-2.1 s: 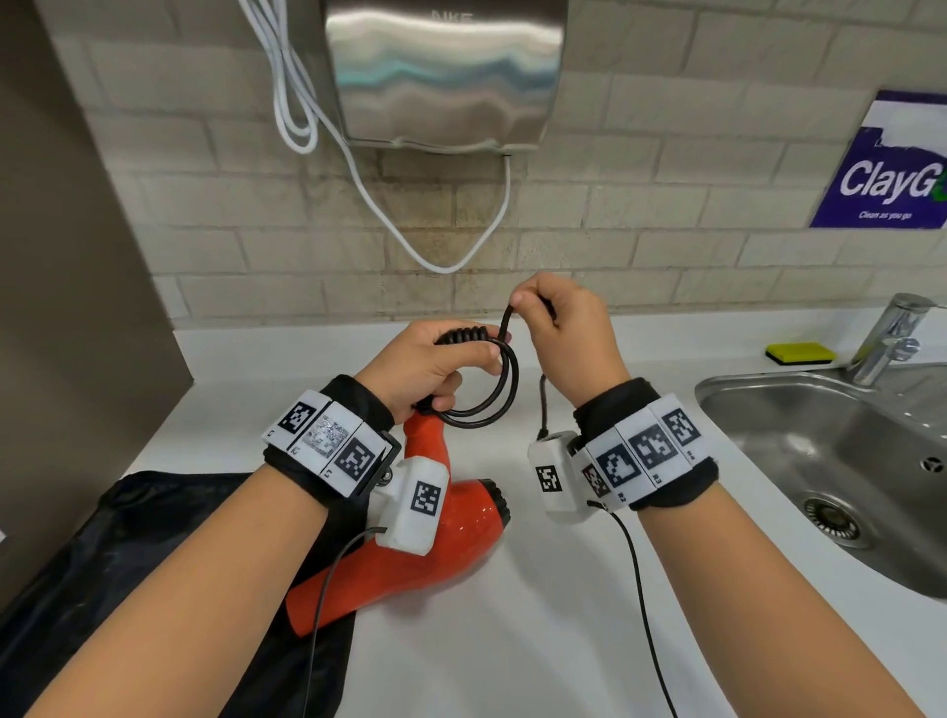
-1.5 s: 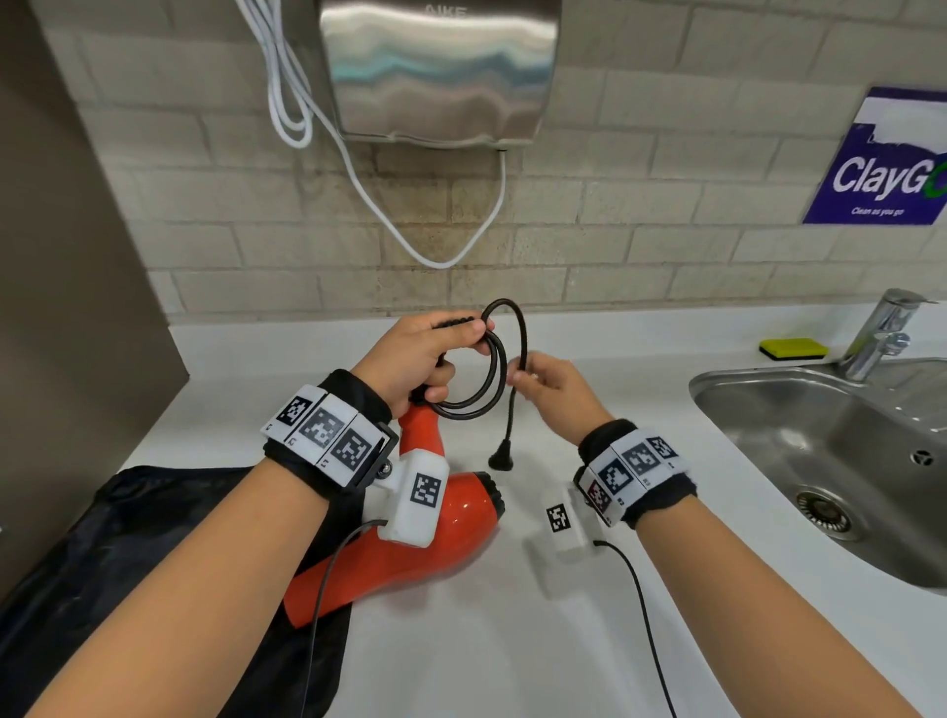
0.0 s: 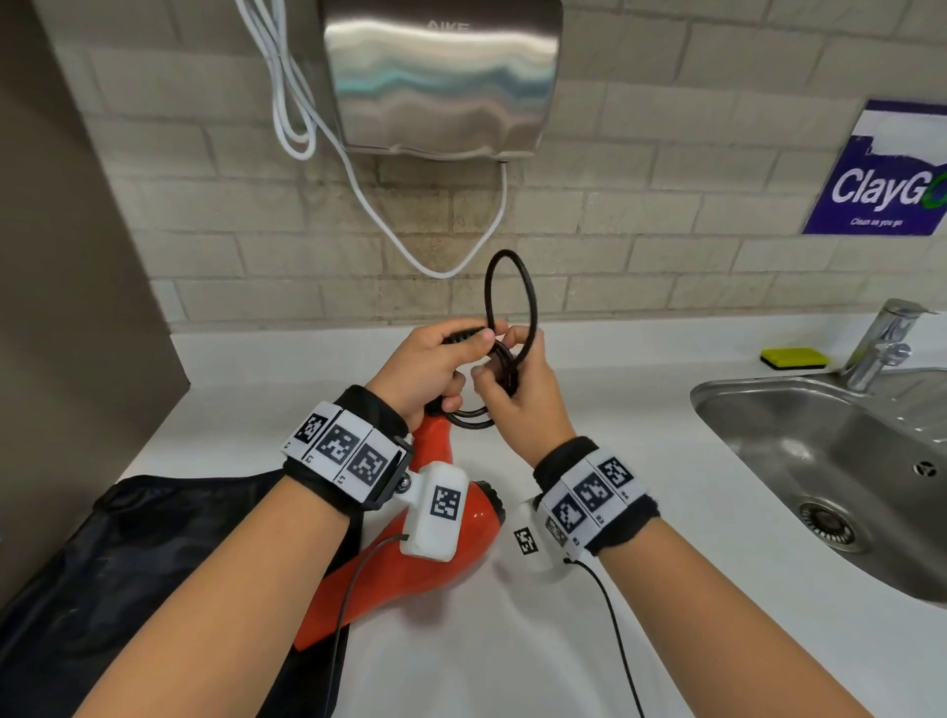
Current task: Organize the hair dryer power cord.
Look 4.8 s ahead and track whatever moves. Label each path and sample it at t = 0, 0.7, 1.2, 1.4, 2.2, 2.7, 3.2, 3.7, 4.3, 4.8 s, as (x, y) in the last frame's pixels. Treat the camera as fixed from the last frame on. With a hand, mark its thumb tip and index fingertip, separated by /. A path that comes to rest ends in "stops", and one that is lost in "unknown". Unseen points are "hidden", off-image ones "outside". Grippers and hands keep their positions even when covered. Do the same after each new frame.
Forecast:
black power cord: (493, 355) (483, 374) (482, 385) (483, 389) (484, 380) (481, 375) (479, 365) (496, 363) (496, 367) (472, 376)
left hand: (489, 335)/(507, 329) (483, 333)/(497, 328) (492, 341)/(504, 337) (497, 340)/(509, 339) (501, 356)/(509, 338) (495, 341)/(504, 340) (480, 331)/(488, 321) (495, 332)/(504, 322) (497, 330)/(510, 323) (469, 329)/(484, 329)
right hand: (480, 364)/(492, 349) (536, 388)/(513, 364) (475, 367)/(509, 357) (481, 358)/(484, 356) (522, 320)/(512, 338) (542, 376)/(538, 389) (551, 354)/(546, 356) (483, 366)/(508, 357) (488, 372)/(501, 346) (525, 386)/(501, 397)

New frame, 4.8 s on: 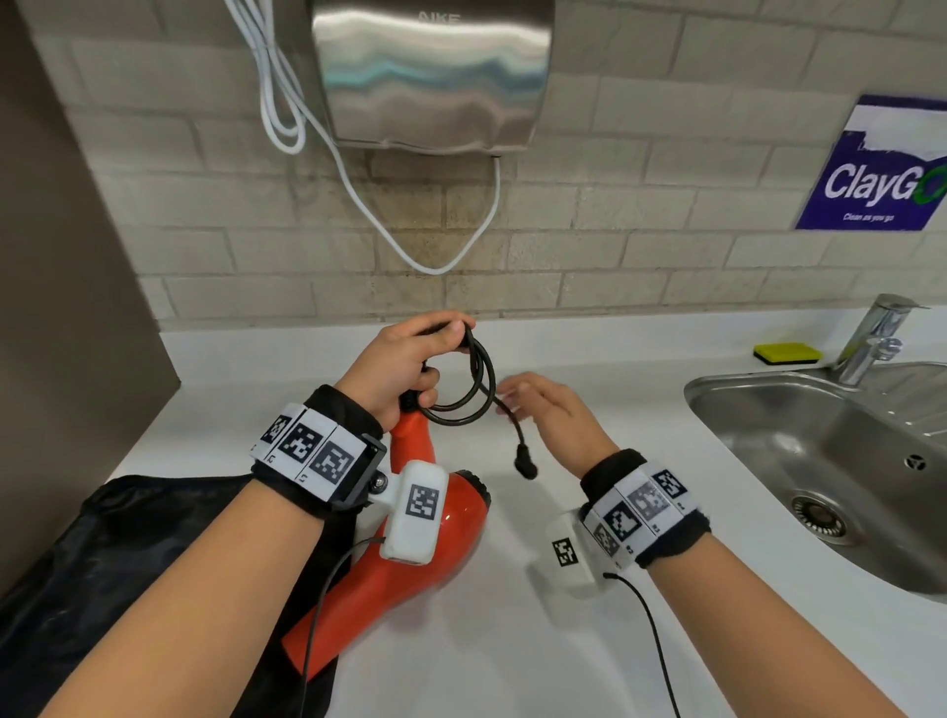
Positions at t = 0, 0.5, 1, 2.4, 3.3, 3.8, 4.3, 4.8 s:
black power cord: (465, 373) (461, 379) (468, 371) (460, 362) (485, 364) (481, 373) (489, 373) (500, 374)
left hand: (462, 326)/(476, 325) (482, 335)/(484, 334) (478, 347)/(480, 328) (453, 318)/(463, 313) (494, 329)/(500, 331) (497, 336)/(497, 330) (510, 348)/(512, 334) (523, 347)/(525, 332)
right hand: (519, 383)/(494, 394) (468, 363)/(482, 379) (517, 320)/(508, 347) (521, 365)/(527, 359) (487, 371)/(502, 366) (531, 379)/(496, 363) (544, 309)/(537, 326) (543, 304)/(537, 319)

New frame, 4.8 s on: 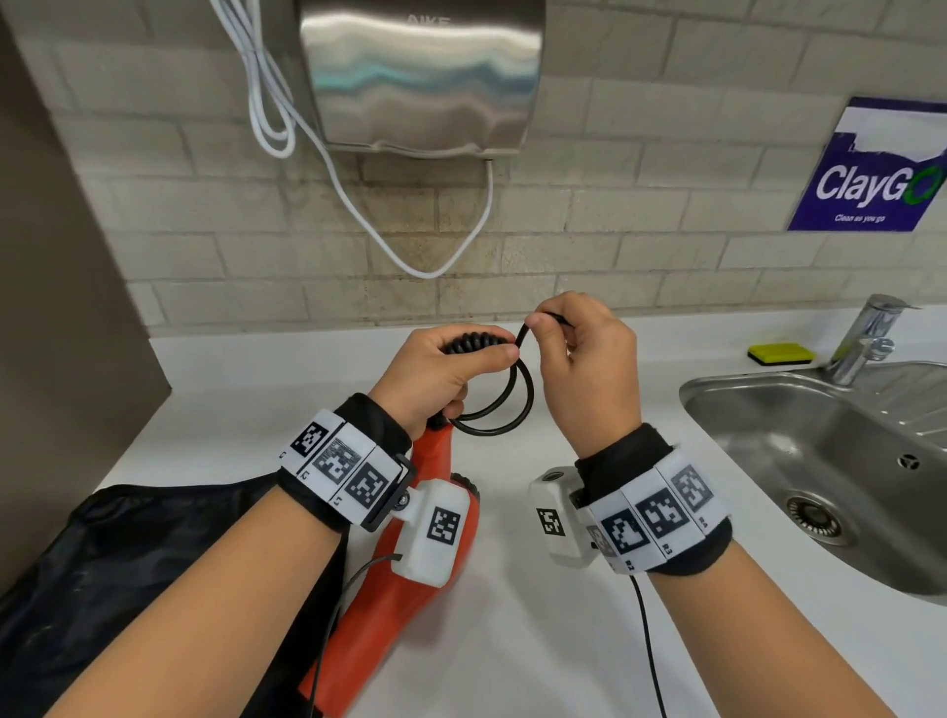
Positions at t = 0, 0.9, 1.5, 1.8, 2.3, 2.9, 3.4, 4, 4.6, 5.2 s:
orange hair dryer: (405, 586) (406, 578) (403, 584) (404, 592) (430, 573) (435, 569) (442, 569) stops
black power cord: (493, 380) (468, 370) (481, 370) (483, 372) (481, 376) (481, 388) (496, 385) (487, 373) stops
left hand: (516, 353)/(517, 338) (477, 331)/(474, 334) (494, 331)/(498, 336) (493, 330)/(501, 340) (505, 350)/(513, 349) (492, 332)/(497, 335) (525, 357)/(529, 347) (505, 340)/(508, 331) (502, 326)/(511, 326) (515, 371)/(522, 350)
right hand: (536, 309)/(529, 324) (553, 361)/(541, 359) (480, 365)/(519, 346) (482, 360)/(493, 331) (497, 370)/(499, 332) (519, 366)/(518, 399) (552, 318)/(541, 335) (523, 360)/(521, 364) (495, 367)/(513, 353) (478, 379)/(480, 349)

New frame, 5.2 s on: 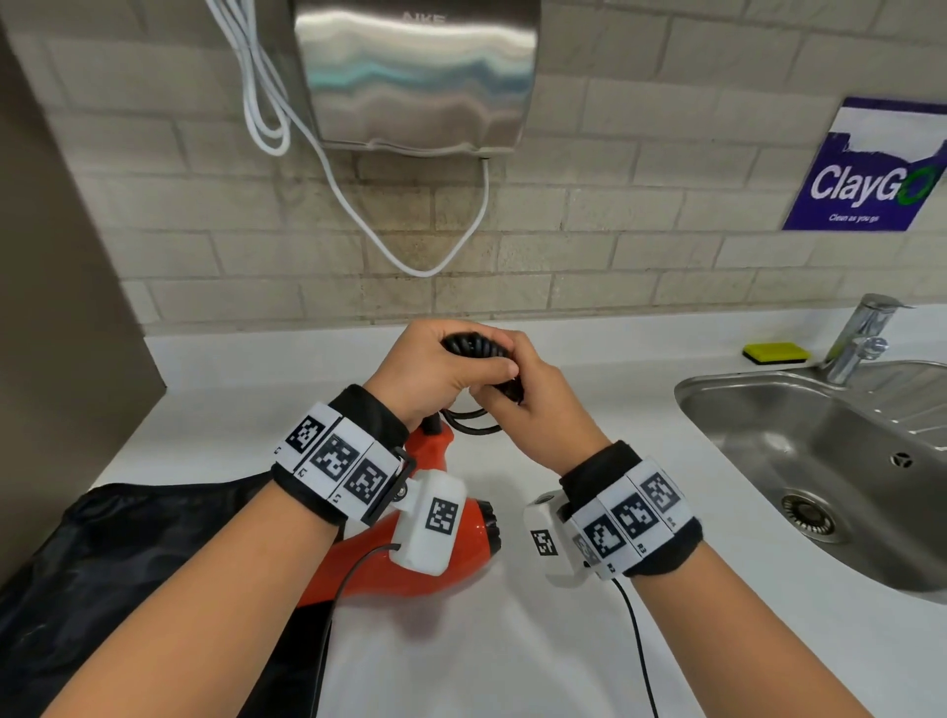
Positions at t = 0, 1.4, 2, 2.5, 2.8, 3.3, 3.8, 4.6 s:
orange hair dryer: (441, 565) (441, 562) (437, 537) (424, 511) (366, 416) (392, 402) (414, 417) (435, 431)
black power cord: (479, 370) (482, 375) (515, 363) (591, 384) (586, 455) (561, 530) (561, 535) (553, 556)
left hand: (509, 369)/(516, 348) (510, 369)/(507, 345) (472, 483)/(463, 429) (466, 475)/(480, 420) (427, 447)/(472, 426) (433, 477)/(466, 475) (441, 488)/(482, 474) (446, 499)/(493, 488)
right hand: (472, 377)/(475, 346) (498, 372)/(510, 391) (543, 359)/(522, 319) (618, 383)/(603, 355) (608, 445)/(588, 429) (578, 510)/(563, 505) (579, 520)/(564, 504) (567, 532)/(563, 523)

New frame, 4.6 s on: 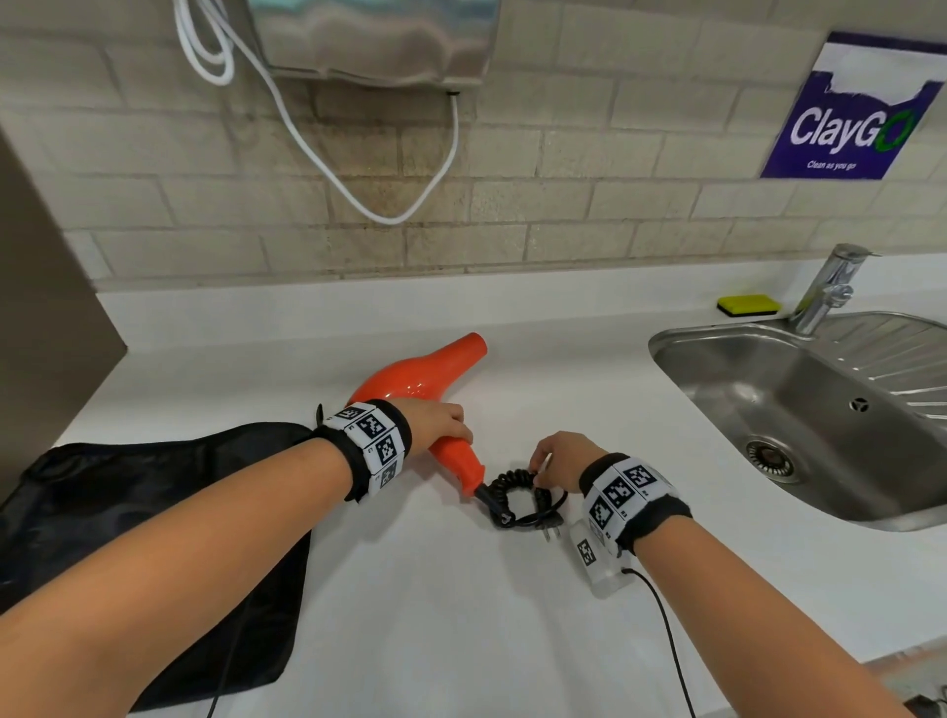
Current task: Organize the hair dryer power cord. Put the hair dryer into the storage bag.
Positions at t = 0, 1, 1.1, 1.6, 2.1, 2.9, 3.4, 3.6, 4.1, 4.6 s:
black storage bag: (163, 518) (163, 518) (163, 518) (163, 518) (151, 565) (230, 537) (224, 510) (228, 507) (233, 500) (251, 516)
left hand: (419, 450)/(466, 439) (448, 469)/(453, 417) (446, 474)/(450, 424) (256, 466)/(242, 396) (245, 396)/(269, 394) (276, 469)/(273, 447) (204, 425)/(227, 373) (242, 438)/(248, 404) (214, 419)/(236, 393) (207, 478)/(241, 448)
right hand: (538, 477)/(535, 470) (534, 481)/(528, 467) (522, 479)/(516, 460) (333, 481)/(333, 461) (303, 465)/(299, 468) (305, 406)/(373, 453) (402, 451)/(366, 459) (379, 446)/(370, 443) (398, 493)/(383, 446) (376, 468)/(396, 478)

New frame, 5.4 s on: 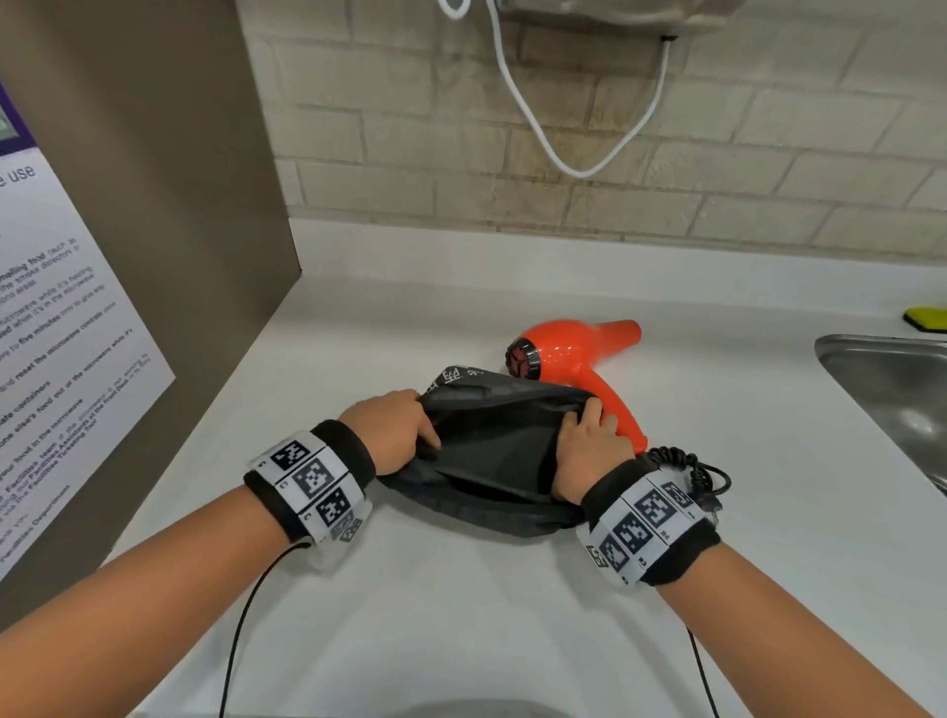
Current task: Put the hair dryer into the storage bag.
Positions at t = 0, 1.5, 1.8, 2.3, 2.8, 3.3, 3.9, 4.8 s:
orange hair dryer: (562, 351) (562, 351) (576, 349) (580, 347) (668, 180) (593, 248) (595, 293) (644, 304)
black power cord: (691, 472) hidden hidden hidden (645, 383) (571, 411) hidden hidden
black storage bag: (491, 452) (508, 439) (512, 438) (525, 437) (523, 434) (513, 414) (515, 411) (543, 388)
left hand: (410, 434)/(446, 436) (465, 445)/(442, 383) (456, 436)/(448, 378) (460, 425)/(455, 370) (454, 412)/(468, 366) (466, 380)/(475, 321) (476, 342)/(468, 308) (476, 323)/(492, 254)
right hand: (561, 472)/(573, 416) (619, 426)/(642, 415) (606, 423)/(626, 409) (623, 426)/(631, 410) (618, 342)/(626, 304) (562, 414)/(557, 379) (609, 455)/(579, 422) (606, 383)/(617, 381)

